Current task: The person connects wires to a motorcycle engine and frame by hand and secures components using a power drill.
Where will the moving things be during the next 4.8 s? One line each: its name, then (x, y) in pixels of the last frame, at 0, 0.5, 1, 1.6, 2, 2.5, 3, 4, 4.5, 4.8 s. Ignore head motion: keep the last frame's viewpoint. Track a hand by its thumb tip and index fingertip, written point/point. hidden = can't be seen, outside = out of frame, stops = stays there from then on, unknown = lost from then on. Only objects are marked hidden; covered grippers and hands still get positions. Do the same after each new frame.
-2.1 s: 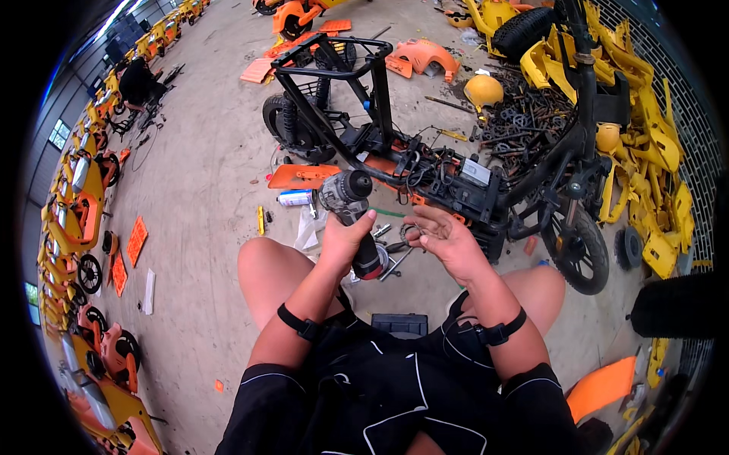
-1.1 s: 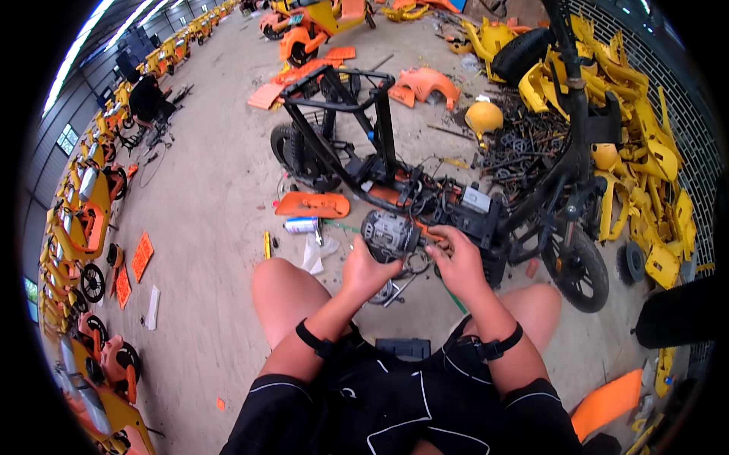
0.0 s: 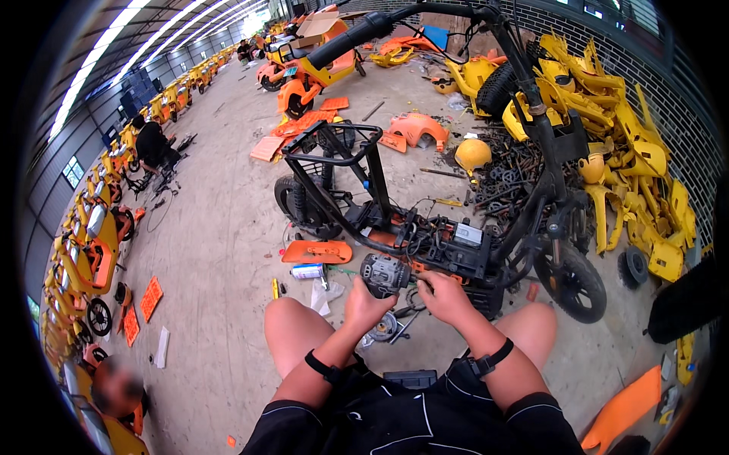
grey cordless power drill: (385, 275) (387, 276) (389, 278) (390, 276) (388, 275) (391, 277) (392, 280) (402, 295) stops
left hand: (396, 295)/(367, 282) (394, 298)/(368, 284) (397, 299)/(370, 283) (397, 297)/(370, 282) (396, 298)/(369, 281) (397, 301)/(370, 282) (399, 304)/(376, 283) (411, 320)/(409, 290) (407, 314)/(408, 291) (410, 314)/(407, 291)
right hand: (420, 284)/(419, 277) (422, 286)/(423, 282) (423, 289)/(425, 285) (421, 288)/(425, 284) (422, 286)/(424, 283) (420, 293)/(425, 289) (420, 298)/(430, 290) (416, 324)/(417, 280) (412, 308)/(415, 274) (412, 305)/(415, 274)

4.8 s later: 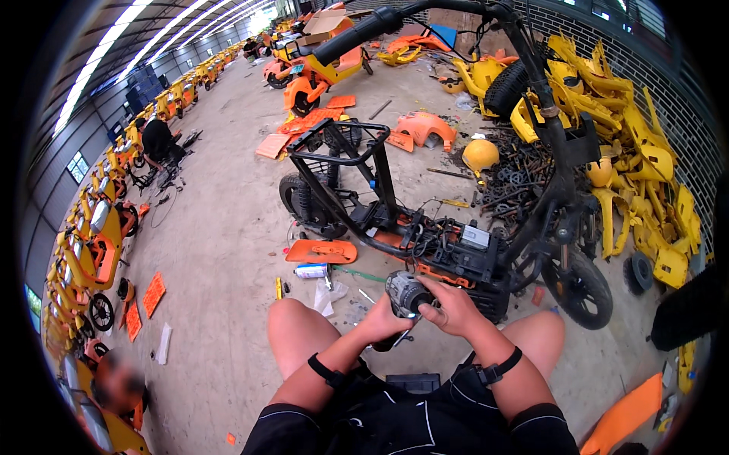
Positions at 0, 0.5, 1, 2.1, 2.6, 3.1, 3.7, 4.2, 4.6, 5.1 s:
grey cordless power drill: (407, 295) (398, 286) (396, 286) (394, 284) (393, 283) (391, 282) (395, 289) (388, 287) (392, 285) (389, 282)
left hand: (415, 319)/(413, 296) (409, 308)/(396, 290) (411, 307)/(397, 290) (403, 308)/(381, 291) (400, 309)/(373, 291) (400, 308)/(375, 287) (404, 313)/(389, 284) (394, 309)/(372, 285) stops
right hand: (418, 311)/(422, 278) (421, 288)/(432, 298) (419, 286)/(431, 295) (422, 291)/(428, 296) (422, 290)/(424, 309) (418, 293)/(415, 310) (413, 305)/(414, 318) (410, 304)/(415, 311) (413, 304)/(418, 307) (419, 297)/(422, 303)

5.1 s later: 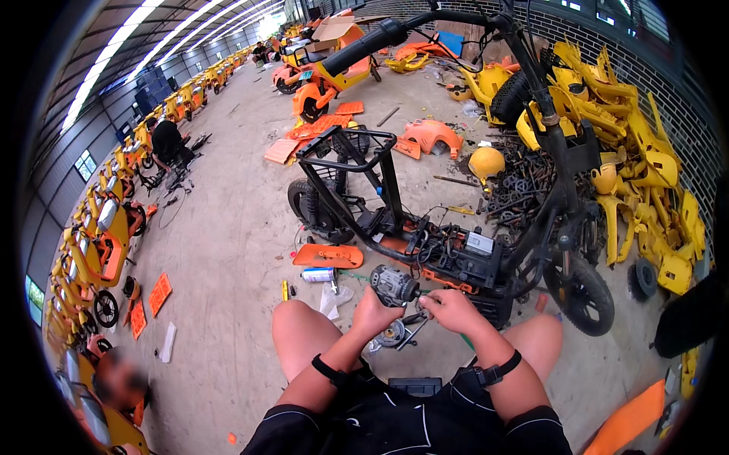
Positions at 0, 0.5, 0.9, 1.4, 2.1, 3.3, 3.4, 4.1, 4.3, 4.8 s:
grey cordless power drill: (393, 286) (381, 283) (392, 288) (397, 294) (401, 300) (395, 299) (396, 296) (399, 296) (404, 296) (406, 295)
small metal driver bit: (423, 293) (436, 276) (437, 272) (434, 274) (428, 292) (425, 292) (425, 291) (426, 298) (428, 297) (433, 297)
left hand: (400, 309)/(376, 291) (400, 301)/(385, 287) (404, 308)/(380, 292) (408, 313)/(396, 299) (418, 312)/(413, 309) (412, 315)/(403, 309) (407, 313)/(394, 304) (406, 318)/(383, 303) (413, 317)/(392, 304) (417, 318)/(396, 301)
right hand: (421, 300)/(425, 307) (450, 274)/(442, 276) (458, 271)/(447, 273) (444, 276)/(443, 274) (422, 293)/(422, 287) (418, 295)/(421, 289) (419, 296)/(422, 288) (416, 306)/(425, 298) (424, 305)/(432, 297) (427, 304)/(435, 298)

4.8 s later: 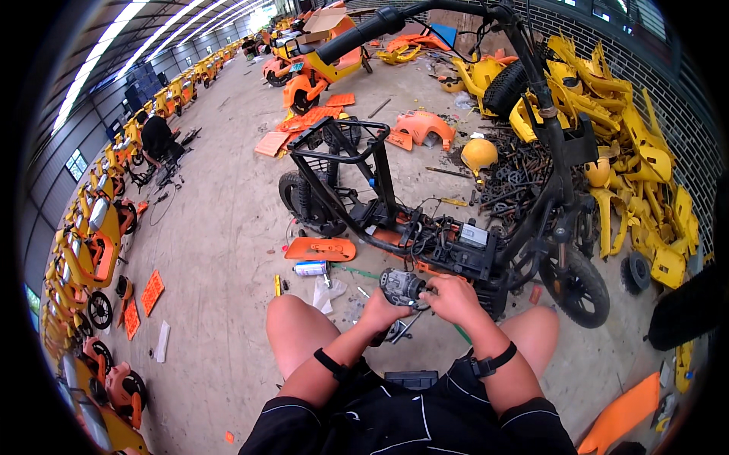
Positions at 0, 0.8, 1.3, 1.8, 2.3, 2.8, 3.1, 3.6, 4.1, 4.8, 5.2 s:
left hand: (414, 311)/(391, 294) (410, 310)/(385, 294) (411, 310)/(387, 293) (410, 310)/(387, 293) (409, 307)/(387, 292) (412, 309)/(387, 294) (414, 312)/(389, 296) (407, 306)/(383, 293) (408, 310)/(383, 296) (410, 309)/(385, 293) (414, 292)/(407, 290)
right hand: (423, 297)/(431, 290) (422, 296)/(429, 289) (424, 296)/(430, 290) (425, 296)/(431, 288) (426, 295)/(432, 287) (425, 295)/(431, 290) (423, 297)/(430, 293) (429, 297)/(437, 296) (423, 297)/(429, 295) (428, 296)/(431, 269) (415, 270)/(419, 266)

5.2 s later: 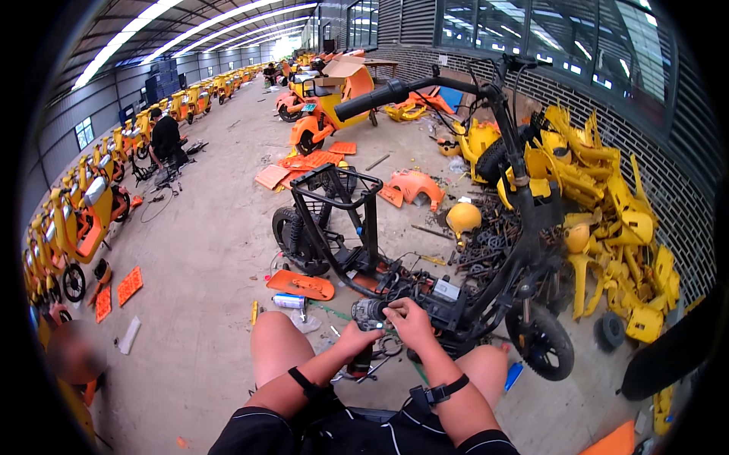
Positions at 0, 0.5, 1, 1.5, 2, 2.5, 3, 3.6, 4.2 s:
grey cordless power drill: (368, 317) (368, 321) (348, 319) (337, 320) (348, 321) (364, 324) stops
left hand: (383, 332)/(377, 330) (382, 333)/(379, 334) (361, 316)/(358, 324) (349, 319)/(347, 325) (363, 324)/(359, 331) (381, 336)/(376, 335) (379, 337)/(373, 336) (377, 338)/(372, 336) (374, 337)/(362, 330)
right hand: (386, 311)/(390, 309) (382, 312)/(391, 304) (391, 273)/(414, 226) (408, 249)/(426, 212) (388, 340)/(396, 307) (384, 313)/(389, 308) (384, 315)/(389, 311) (386, 312)/(390, 310) (387, 316)/(393, 316)

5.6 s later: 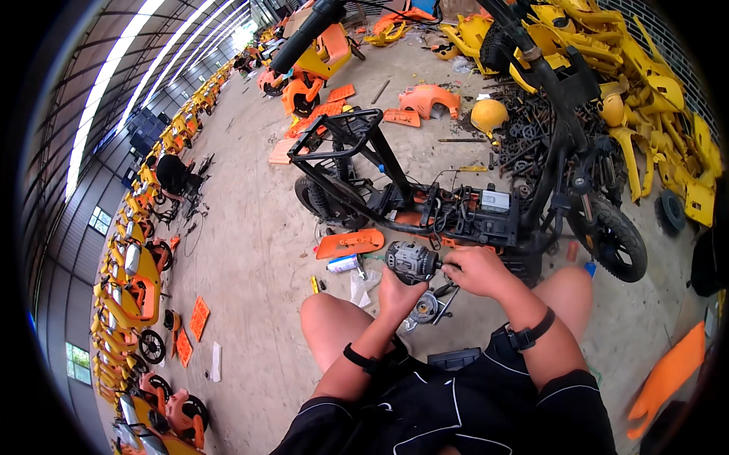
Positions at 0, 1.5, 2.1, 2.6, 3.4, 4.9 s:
grey cordless power drill: (410, 263) (417, 263) (414, 261) (384, 259) (393, 268) (394, 256)
left hand: (425, 279)/(397, 264) (429, 284)/(405, 268) (427, 281)/(403, 266) (405, 268)/(394, 265) (409, 268)/(407, 272) (414, 266)/(399, 252)
right hand: (447, 270)/(449, 265) (443, 275)/(455, 269) (442, 273)/(453, 267) (452, 260)/(461, 257) (448, 268)/(454, 263) (462, 250)/(461, 246)

